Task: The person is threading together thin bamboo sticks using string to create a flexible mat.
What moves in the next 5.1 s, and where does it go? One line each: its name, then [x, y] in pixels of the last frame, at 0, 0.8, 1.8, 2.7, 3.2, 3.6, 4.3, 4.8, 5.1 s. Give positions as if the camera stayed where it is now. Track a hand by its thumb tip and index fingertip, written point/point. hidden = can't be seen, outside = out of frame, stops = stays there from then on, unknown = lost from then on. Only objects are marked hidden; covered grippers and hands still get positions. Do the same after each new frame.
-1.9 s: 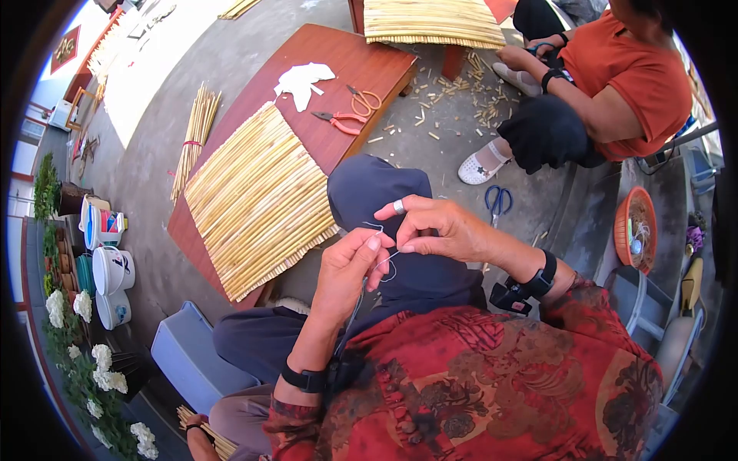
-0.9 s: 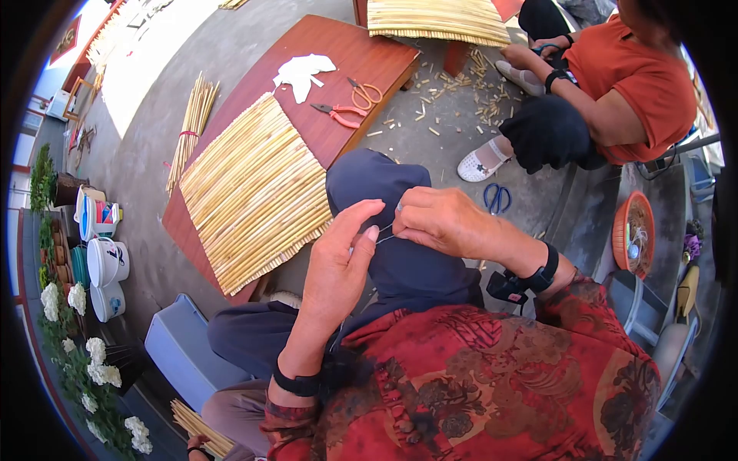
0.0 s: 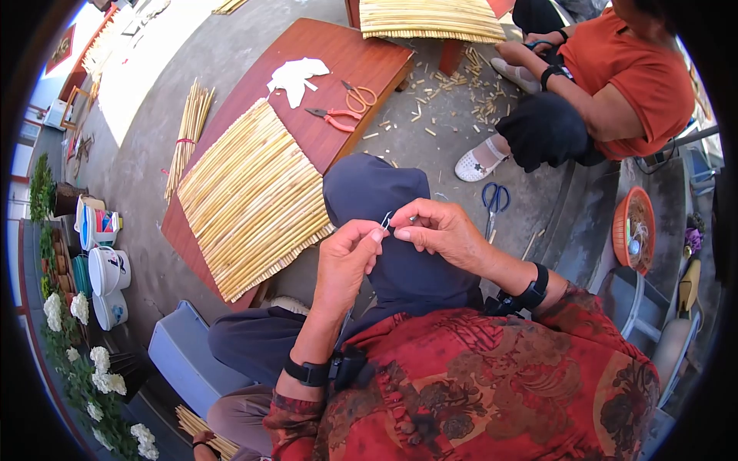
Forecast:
thin white string: [385, 225] [383, 236] [378, 243] [378, 247] [369, 271] [364, 287] [375, 297] [346, 315] [342, 314]
left hand: [378, 233]/[384, 233] [380, 241]/[386, 242] [371, 248]/[377, 250] [308, 331]/[315, 333] [284, 377]/[295, 375] [302, 395]/[308, 396] [305, 395]/[301, 393] [282, 396]/[278, 395] [276, 395]/[272, 397]
right hand: [399, 231]/[395, 226] [390, 220]/[385, 225] [385, 240]/[370, 234] [535, 69]/[521, 58] outside outside unknown

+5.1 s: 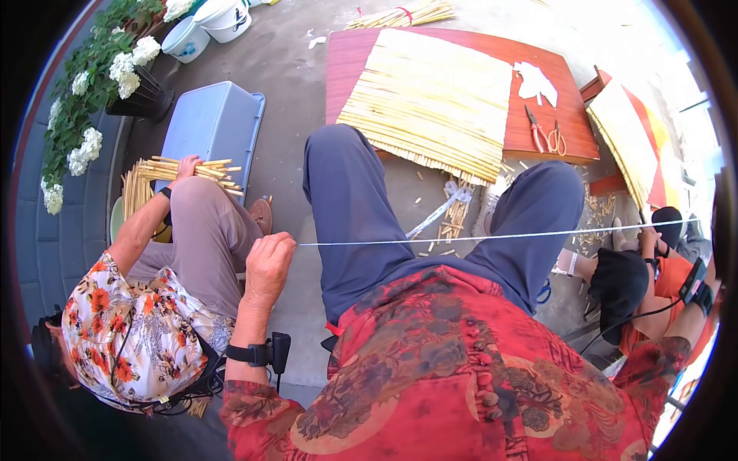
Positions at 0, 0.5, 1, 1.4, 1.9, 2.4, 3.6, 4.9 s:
thin white string: [496, 237] [526, 223] [521, 177] [449, 182] [420, 178] [425, 200] [430, 184] [445, 168]
left hand: [293, 247]/[292, 244] [300, 209]/[302, 194] [519, 189]/[523, 181] [471, 137]/[475, 143] [442, 148]/[445, 152] [446, 166]/[446, 172] [454, 136]/[456, 138] [461, 128]/[465, 134]

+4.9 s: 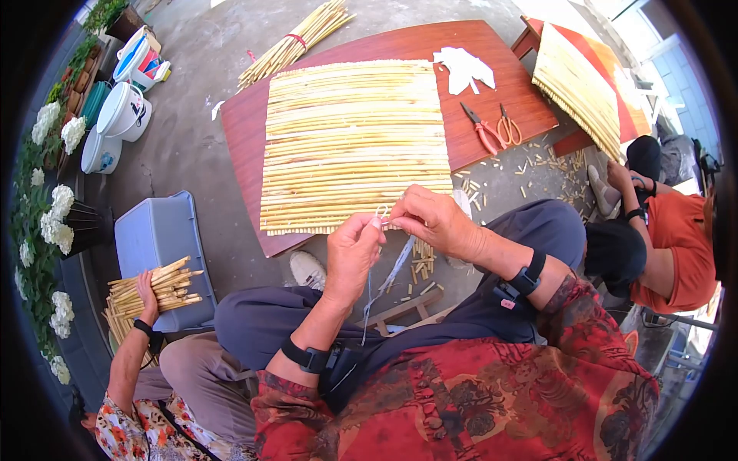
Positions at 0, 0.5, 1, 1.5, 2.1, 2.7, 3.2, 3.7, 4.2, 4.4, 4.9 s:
thin white string: [369, 282] [373, 281] [369, 292] [370, 290] [370, 290] [369, 291] [368, 292] [366, 293] stops
left hand: [376, 221]/[384, 224] [386, 224]/[394, 222] [394, 228]/[399, 227] [388, 224]/[393, 221] [386, 222]/[390, 218] [388, 220]/[393, 219] [386, 222]/[393, 224] [385, 221]/[396, 224] [389, 224]/[398, 224] [393, 226]/[402, 225] [396, 229]/[406, 228]
right hand: [398, 226]/[399, 216] [401, 215]/[397, 219] [403, 206]/[399, 206] [400, 219]/[400, 208] [402, 217]/[394, 211] [404, 218]/[397, 212] stops

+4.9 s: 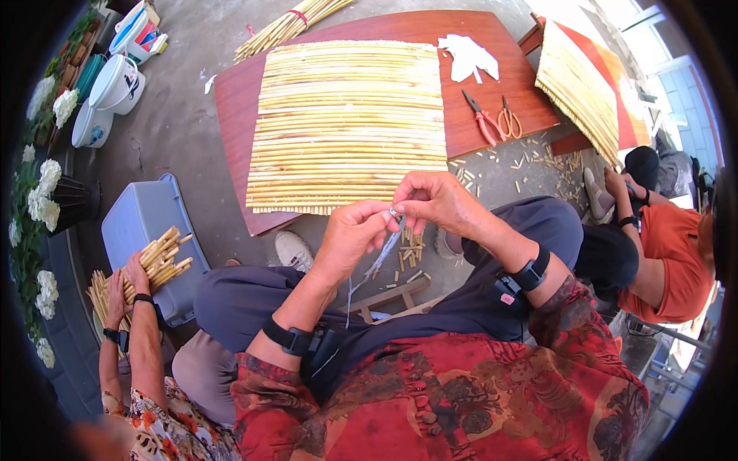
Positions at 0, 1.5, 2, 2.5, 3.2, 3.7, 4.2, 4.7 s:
left hand: [388, 213]/[398, 212] [389, 216]/[398, 213] [385, 214]/[395, 212] [383, 211]/[394, 210] [387, 211]/[396, 210] [383, 210]/[390, 202] [373, 216]/[376, 213] [360, 217]/[362, 218]
right hand: [398, 207]/[398, 208] [403, 208]/[406, 209] [403, 204]/[404, 207] [401, 199]/[402, 203] [404, 193]/[405, 196] [399, 194]/[401, 200] [382, 215]/[384, 221] [390, 199]/[387, 196]

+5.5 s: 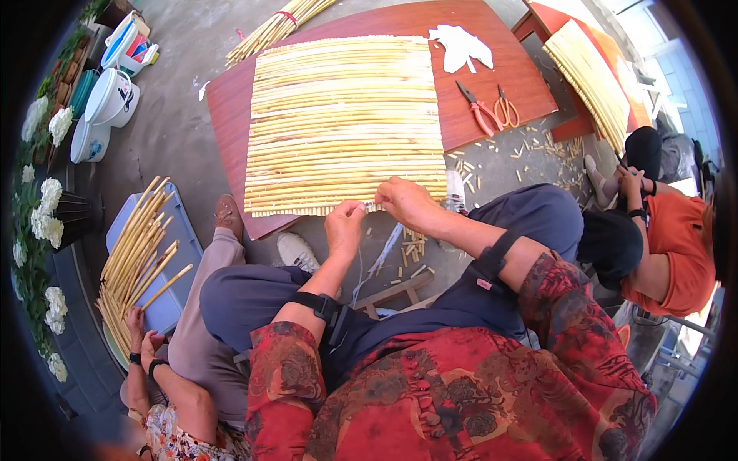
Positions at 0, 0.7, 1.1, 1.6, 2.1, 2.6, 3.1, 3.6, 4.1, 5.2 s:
thin white string: [360, 265] [354, 276] [369, 208] [370, 206] [371, 206] [375, 213] [383, 215] [383, 215] [373, 210] [373, 209]
left hand: [363, 207]/[363, 207] [364, 205]/[366, 210] [364, 207]/[366, 209] [364, 208]/[366, 209] [364, 207]/[364, 209] [374, 217]/[378, 218] [388, 225]/[390, 227] [388, 224]/[392, 226] [372, 217]/[374, 206] [372, 219]/[375, 203]

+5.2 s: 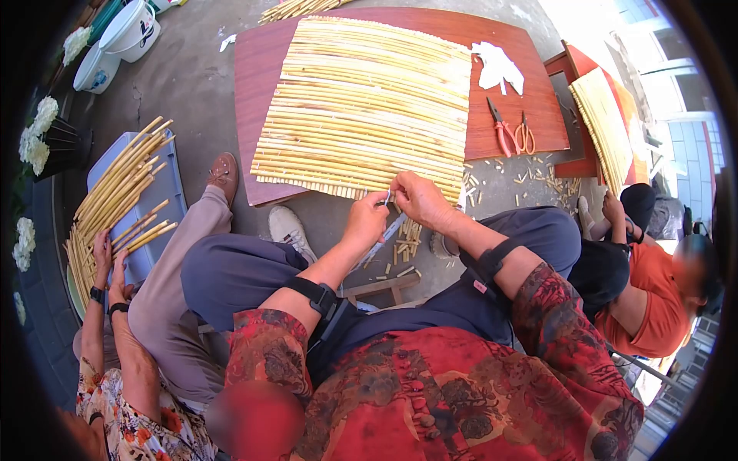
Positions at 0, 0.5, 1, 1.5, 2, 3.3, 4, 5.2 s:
thin white string: [389, 199] [388, 203] [386, 202] [383, 200] [339, 283] [339, 286] [341, 282] [349, 275]
left hand: [386, 210]/[389, 194] [385, 212]/[390, 195] [385, 213]/[389, 195] [381, 212]/[386, 202] [379, 207]/[380, 209] [375, 212]/[376, 214] [379, 208]/[383, 214] [381, 213]/[386, 219]

